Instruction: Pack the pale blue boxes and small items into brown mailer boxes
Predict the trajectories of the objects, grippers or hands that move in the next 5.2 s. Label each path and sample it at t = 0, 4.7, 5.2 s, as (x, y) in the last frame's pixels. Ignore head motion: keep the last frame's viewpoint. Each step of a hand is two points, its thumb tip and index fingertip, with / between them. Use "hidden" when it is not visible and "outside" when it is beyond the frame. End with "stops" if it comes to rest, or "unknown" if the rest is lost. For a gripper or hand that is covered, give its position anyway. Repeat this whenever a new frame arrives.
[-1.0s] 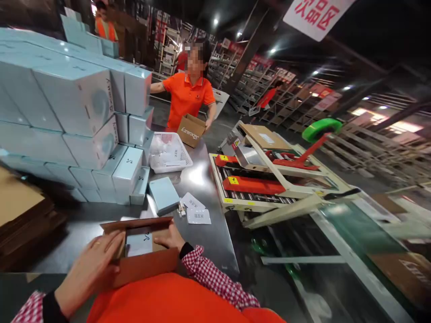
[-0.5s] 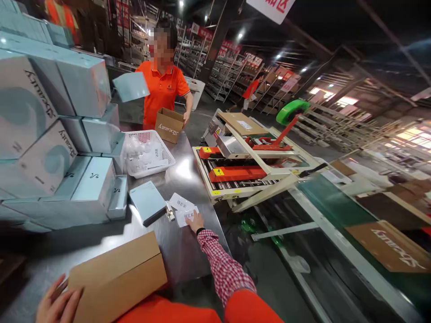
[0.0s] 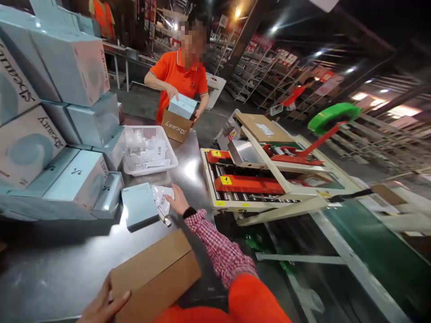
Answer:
brown mailer box: hidden (60, 304) (49, 309)
left hand: (123, 285)/(121, 265) outside outside

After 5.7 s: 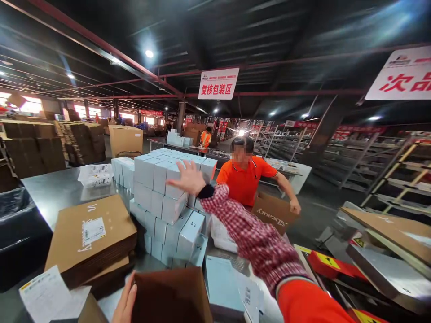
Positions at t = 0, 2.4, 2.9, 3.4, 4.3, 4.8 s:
white sachets: (251, 296) (251, 296) (247, 295) (257, 311) outside outside
right hand: (167, 188)/(175, 173) outside (245, 282)/(248, 279) (257, 298)/(247, 284) outside/(216, 308) outside/(223, 317)

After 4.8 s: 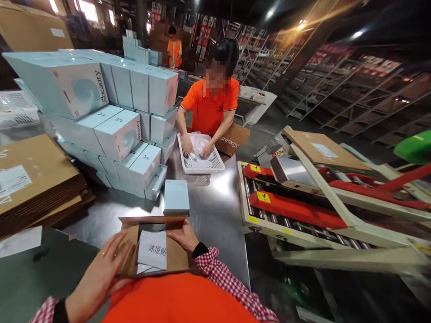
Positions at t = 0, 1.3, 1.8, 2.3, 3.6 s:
brown mailer box: (154, 247) (227, 217) (252, 199) (287, 175) hidden
left hand: (132, 270)/(134, 237) (179, 212)/(182, 198) (172, 216)/(175, 204) (172, 212)/(166, 194) outside
right hand: (167, 233)/(172, 214) (209, 241)/(202, 219) unknown

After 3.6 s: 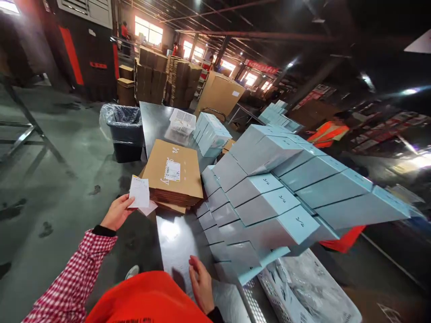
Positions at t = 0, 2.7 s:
left hand: (137, 195)/(137, 193) (137, 182)/(137, 179)

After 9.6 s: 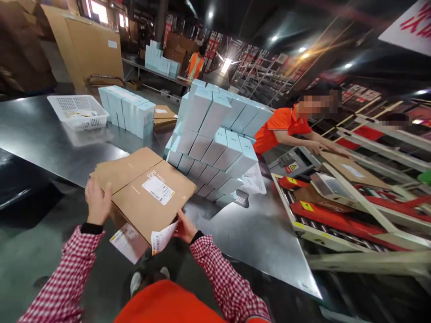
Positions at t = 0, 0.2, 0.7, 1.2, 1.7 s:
white printed order slip: (163, 238) (169, 238) (181, 211) (79, 271) outside
left hand: (125, 187)/(117, 177) (154, 208)/(146, 190) (155, 203)/(152, 199) (51, 250)/(66, 242) outside
right hand: (176, 210)/(168, 218) (180, 231)/(173, 232) (198, 220)/(185, 219) (89, 278)/(91, 278) outside

